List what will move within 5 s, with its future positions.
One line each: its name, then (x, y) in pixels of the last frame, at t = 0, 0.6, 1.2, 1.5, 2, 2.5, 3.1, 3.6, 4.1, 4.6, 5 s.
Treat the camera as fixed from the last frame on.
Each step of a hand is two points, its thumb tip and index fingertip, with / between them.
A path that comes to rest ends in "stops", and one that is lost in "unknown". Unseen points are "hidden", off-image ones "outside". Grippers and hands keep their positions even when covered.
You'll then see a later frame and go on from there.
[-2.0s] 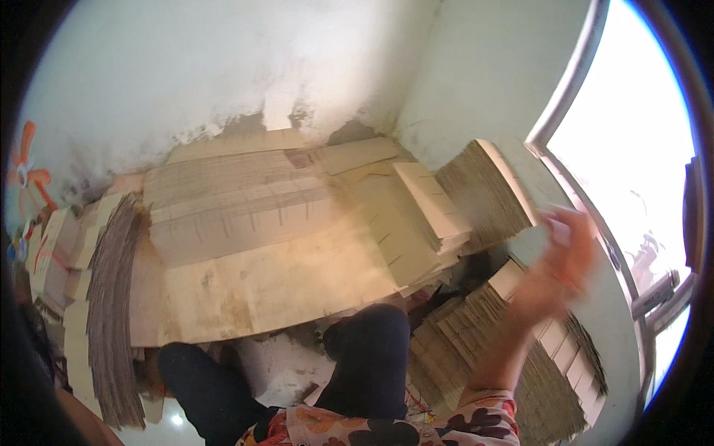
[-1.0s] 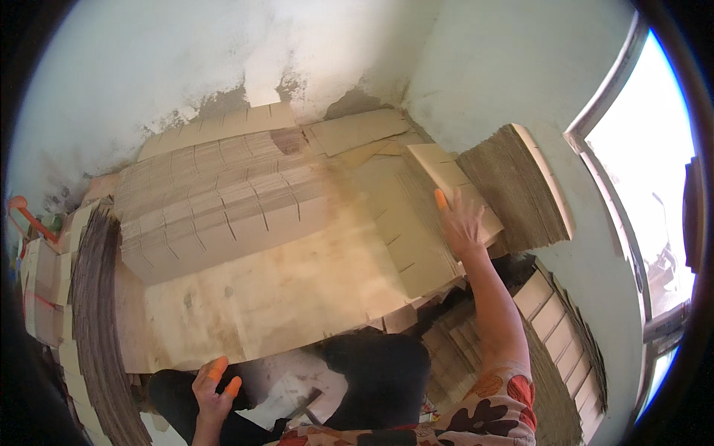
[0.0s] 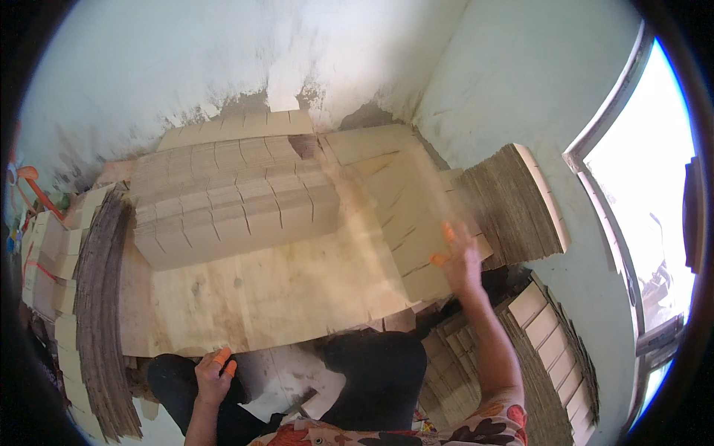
short slotted cardboard divider: (418, 217) (404, 225) (342, 179) (339, 174) (328, 176) (330, 185) (321, 210) (332, 196) (325, 204) (336, 211) (334, 218)
long slotted cardboard strip: hidden (236, 236) (229, 234) (230, 237) (236, 248) (241, 260) (257, 282) (281, 290) (279, 294) (285, 298) (287, 311)
long slotted cardboard strip: hidden hidden hidden hidden (227, 229) (227, 229) (227, 229) (230, 232) (236, 241) (267, 254) (280, 278)
left hand: (231, 367)/(226, 354) (235, 354)/(228, 341) (288, 228)/(280, 207) (290, 220)/(290, 210) (290, 239)/(295, 234) (295, 255)/(295, 251) (312, 280)/(314, 270) (290, 218)/(288, 202) (288, 225)/(291, 223) (307, 238)/(295, 228) (292, 216)/(289, 201)
right hand: (435, 257)/(445, 225) (432, 256)/(442, 251) (365, 228)/(375, 206) (360, 225)/(372, 201) (354, 231)/(364, 205) (360, 243)/(367, 219) (348, 270)/(346, 238) (354, 272)/(359, 237) (352, 275)/(353, 240) (357, 285)/(353, 251) (360, 297)/(358, 265)

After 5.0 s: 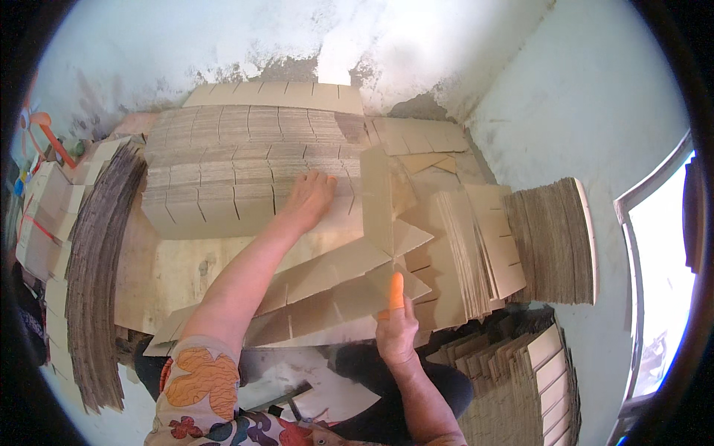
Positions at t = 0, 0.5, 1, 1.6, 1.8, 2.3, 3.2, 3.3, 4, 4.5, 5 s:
short slotted cardboard divider: (379, 220) (376, 225) (379, 240) (363, 286) stops
long slotted cardboard strip: (307, 316) (305, 318) (299, 329) (293, 342) (293, 342) (286, 339) (268, 333) (264, 333) (264, 336) (259, 335) (257, 334)
long slotted cardboard strip: (307, 279) (303, 283) (299, 290) (255, 294) stops
long slotted cardboard strip: (252, 209) (261, 218) (273, 227) (243, 246) stops
short slotted cardboard divider: hidden hidden hidden hidden hidden (456, 252) (405, 287) (401, 285) (438, 271) (355, 293) (357, 292)
left hand: (329, 205)/(329, 187) (327, 203)/(331, 202) (334, 217)/(335, 218) (303, 256)/(298, 236) (277, 308)/(272, 289) (265, 330)/(261, 316) (271, 332)/(270, 323) (270, 332)/(268, 323) (283, 339)/(277, 322) (299, 334)/(302, 328) (301, 331)/(304, 323)
right hand: (389, 312)/(396, 279) (385, 313)/(392, 279) (393, 327)/(394, 288) (423, 310)/(432, 288) (440, 287)/(465, 268) (428, 288)/(444, 274) (437, 299)/(444, 298) (431, 300)/(438, 301) (479, 298)/(479, 291) (388, 316)/(396, 302) (390, 316)/(397, 301)

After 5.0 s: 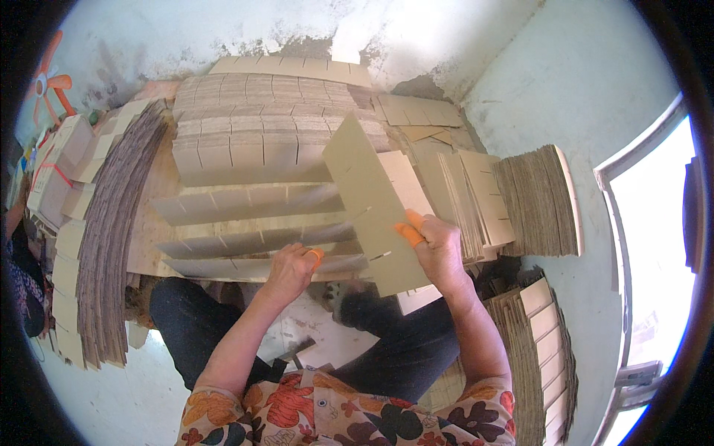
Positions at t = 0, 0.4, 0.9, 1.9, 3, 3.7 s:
short slotted cardboard divider: (373, 207) (362, 212) (362, 208) (346, 218) (341, 231) (336, 228)
short slotted cardboard divider: (409, 217) (409, 217) (409, 217) (409, 217) (409, 217) (424, 207)
left hand: (315, 263)/(319, 254) (316, 263)/(318, 257) (314, 263)/(320, 256) (316, 260)/(318, 256) (314, 262)/(318, 256) (283, 267)/(280, 248)
right hand: (399, 231)/(405, 218) (391, 237)/(397, 223) (391, 235)/(396, 223) (368, 232)/(370, 230) (362, 270)/(365, 260) (445, 223)/(445, 226)

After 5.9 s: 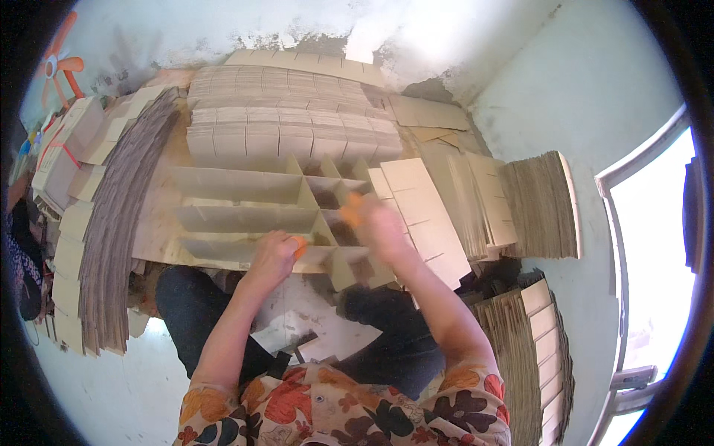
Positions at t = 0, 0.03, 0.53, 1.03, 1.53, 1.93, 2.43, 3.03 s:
short slotted cardboard divider: (424, 221) (424, 221) (448, 213) (316, 197) (289, 204) (279, 217) stops
short slotted cardboard divider: hidden hidden (416, 230) (416, 230) (416, 230) (416, 230) (418, 231) (441, 221)
left hand: (303, 250)/(303, 245) (302, 251)/(301, 245) (298, 253)/(296, 241) (271, 251)/(271, 241) (271, 251)/(271, 245) (269, 247)/(271, 242) (293, 269)/(305, 235) (259, 254)/(254, 224)
right hand: (360, 213)/(364, 206) (372, 205)/(376, 194) (465, 222)/(468, 219) (333, 199)/(347, 159) (304, 201)/(309, 188) (283, 221)/(293, 210) (431, 225)/(452, 210) (463, 211)/(456, 211)

